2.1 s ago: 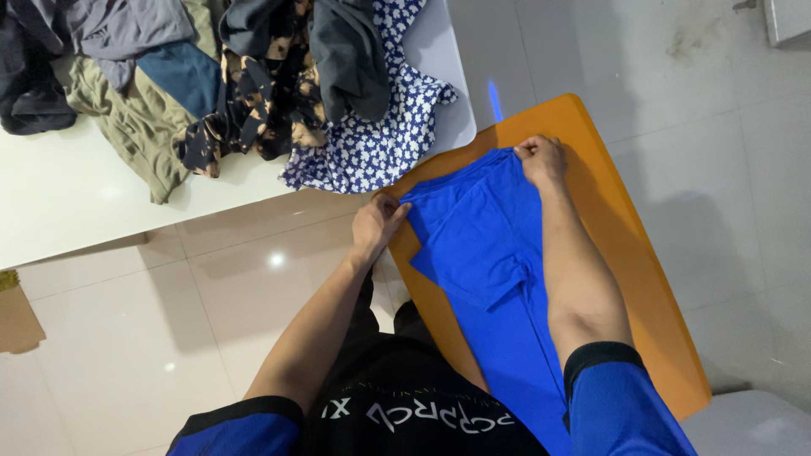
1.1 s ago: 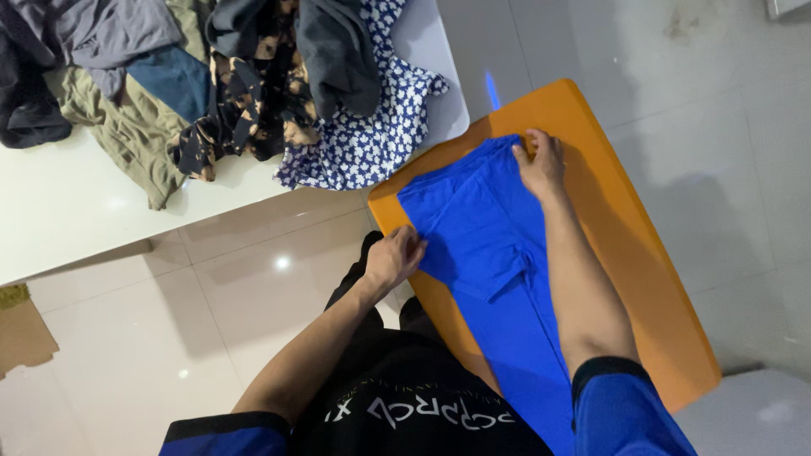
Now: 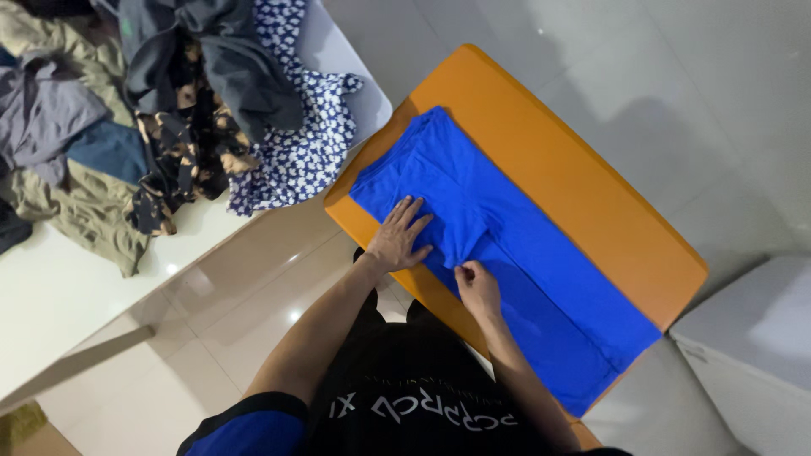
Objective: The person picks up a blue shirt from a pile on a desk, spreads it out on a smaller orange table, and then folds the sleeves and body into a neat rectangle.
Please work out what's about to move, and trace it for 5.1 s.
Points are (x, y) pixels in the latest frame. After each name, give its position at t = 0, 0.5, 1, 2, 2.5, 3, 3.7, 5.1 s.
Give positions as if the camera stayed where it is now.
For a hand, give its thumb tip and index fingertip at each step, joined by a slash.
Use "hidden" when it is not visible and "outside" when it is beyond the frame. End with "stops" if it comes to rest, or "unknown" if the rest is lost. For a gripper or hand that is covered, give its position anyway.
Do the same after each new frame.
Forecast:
blue T-shirt: (502, 256) (491, 257) (486, 252) (491, 247) stops
left hand: (430, 250)/(429, 214) (464, 245)/(479, 233) (473, 224)/(479, 222) (538, 252)/(556, 231) (554, 263)/(565, 235) (552, 263)/(563, 235) (547, 263)/(559, 236) (475, 230)/(484, 208)
right hand: (457, 267)/(462, 271) (570, 334)/(583, 326) (619, 361)/(620, 355) (557, 250)/(575, 230) (580, 273)/(606, 260) (650, 338)/(674, 343) (596, 317)/(622, 312) (490, 212)/(497, 185)

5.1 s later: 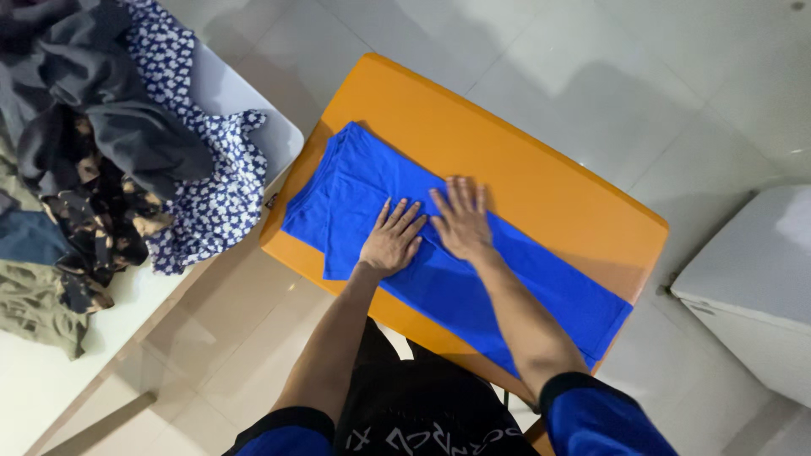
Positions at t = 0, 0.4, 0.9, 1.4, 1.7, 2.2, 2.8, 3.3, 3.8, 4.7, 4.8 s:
left hand: (420, 241)/(424, 216) (406, 230)/(407, 205) (370, 198)/(356, 167) (369, 193)/(355, 163) (369, 193)/(354, 163) (367, 195)/(353, 164) (366, 199)/(354, 170) (394, 239)/(399, 212) (406, 258)/(405, 219) (353, 256)/(328, 230) (342, 257)/(307, 235)
right hand: (433, 219)/(435, 189) (451, 183)/(461, 152) (358, 181)/(350, 154) (399, 136)/(404, 103) (358, 159)/(346, 130) (359, 134)/(366, 98) (376, 276)/(374, 240) (415, 236)/(410, 216) (425, 231)/(422, 221) (374, 244)/(383, 214) (374, 244)/(383, 214)

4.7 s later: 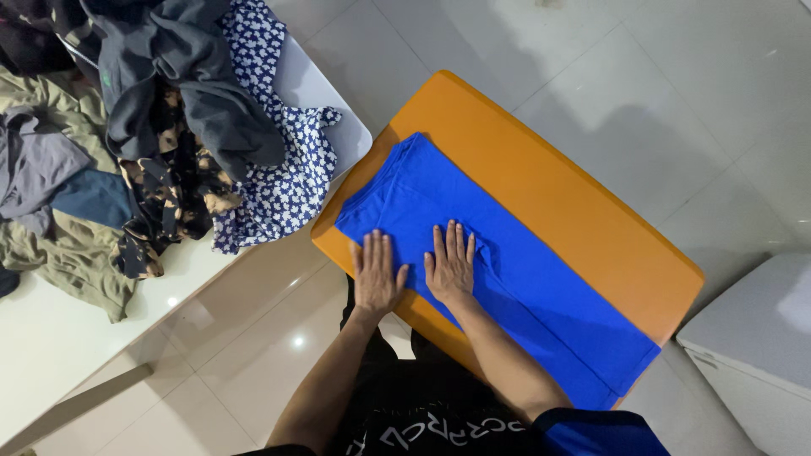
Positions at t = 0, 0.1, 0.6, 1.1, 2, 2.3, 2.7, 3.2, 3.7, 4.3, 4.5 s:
left hand: (406, 264)/(383, 234) (395, 263)/(363, 237) (445, 218)/(429, 189) (379, 214)/(363, 188) (383, 278)/(367, 250) (360, 287)/(379, 267) (367, 282)/(370, 271) (388, 227)/(386, 220) (411, 189)/(408, 178) (420, 170)/(418, 160) (417, 169)/(415, 162)
right hand: (426, 254)/(439, 226) (426, 254)/(439, 226) (426, 251)/(442, 223) (427, 253)/(438, 224) (429, 254)/(439, 225) (430, 253)/(441, 225) (412, 278)/(418, 247) (444, 272)/(450, 262) (474, 234)/(483, 227) (481, 215)/(486, 206) (480, 214)/(484, 203)

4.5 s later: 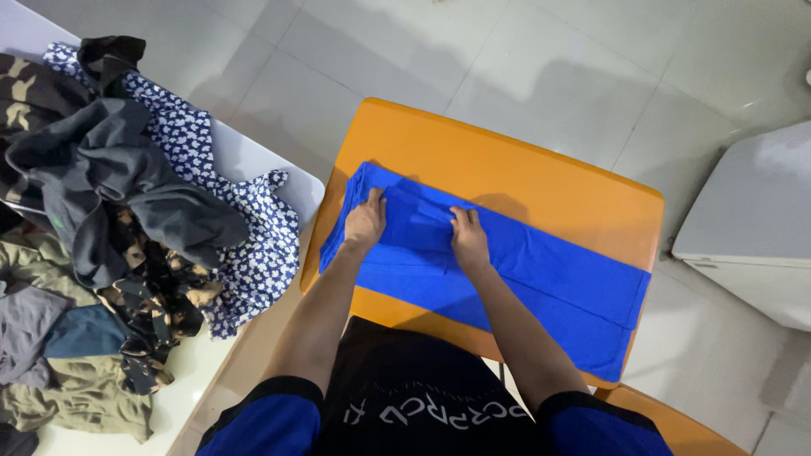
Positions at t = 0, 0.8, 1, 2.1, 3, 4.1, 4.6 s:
left hand: (384, 199)/(380, 193) (399, 233)/(395, 204) (379, 229)/(367, 200) (459, 268)/(460, 232) (459, 270)/(458, 231) (511, 246)/(516, 218) (513, 251)/(516, 223)
right hand: (454, 220)/(454, 208) (409, 242)/(422, 212) (421, 244)/(438, 216) (490, 242)/(479, 241) (497, 277)/(519, 257) (563, 262)/(589, 252) (621, 317)/(644, 317)

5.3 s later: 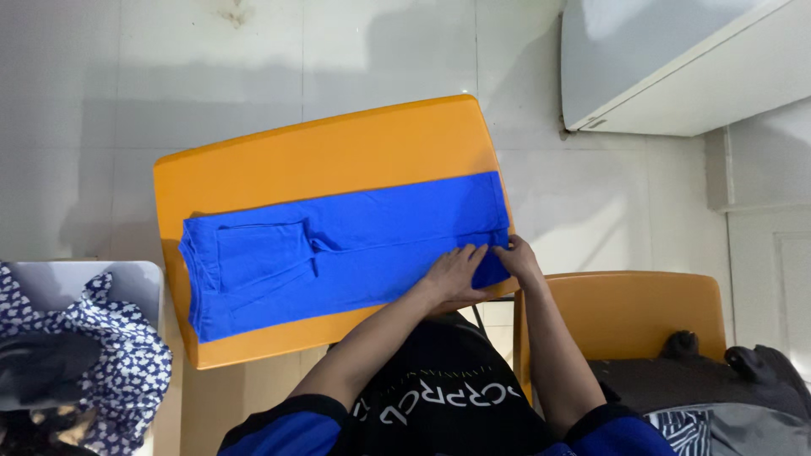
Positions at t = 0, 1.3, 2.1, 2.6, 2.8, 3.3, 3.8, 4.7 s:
blue T-shirt: (352, 255) (322, 272) (313, 251) (312, 263) (305, 255) (294, 248) (281, 247) (279, 250)
left hand: (489, 297)/(484, 247) (440, 287)/(409, 249) (346, 286)/(342, 277) (315, 273)/(282, 262) (309, 262)/(278, 247) (290, 262)/(259, 238) (294, 339)/(281, 338) (296, 325)/(282, 315)
right hand: (495, 249)/(506, 240) (417, 227)/(414, 214) (377, 237)/(377, 217) (404, 204)/(400, 190) (412, 214)/(408, 195) (399, 277)/(401, 254) (390, 257)/(390, 245) (350, 259)/(344, 239)

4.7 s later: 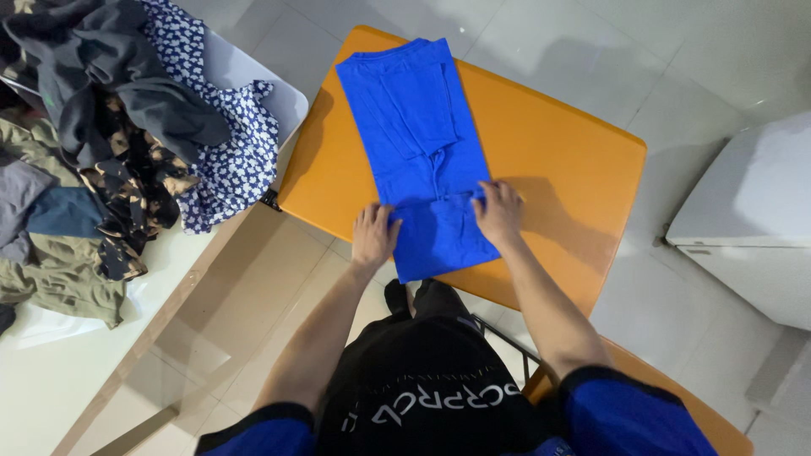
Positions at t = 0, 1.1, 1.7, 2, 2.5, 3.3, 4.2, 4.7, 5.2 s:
blue T-shirt: (418, 158) (430, 161) (432, 153) (431, 154) (434, 155) (435, 149) stops
left hand: (400, 224)/(393, 209) (418, 277)/(404, 285) (488, 202)/(475, 188) (486, 203)/(475, 191) (486, 201)/(477, 187) (507, 260)/(518, 246) (491, 249)/(498, 238) (461, 236)/(463, 209) (402, 195)/(388, 170)
right hand: (470, 204)/(477, 184) (514, 243)/(517, 244) (507, 242)/(509, 243) (511, 242)/(512, 246) (511, 248)/(518, 253) (518, 200)/(517, 192) (489, 189)/(499, 177) (467, 221)/(470, 198) (466, 221)/(468, 196)

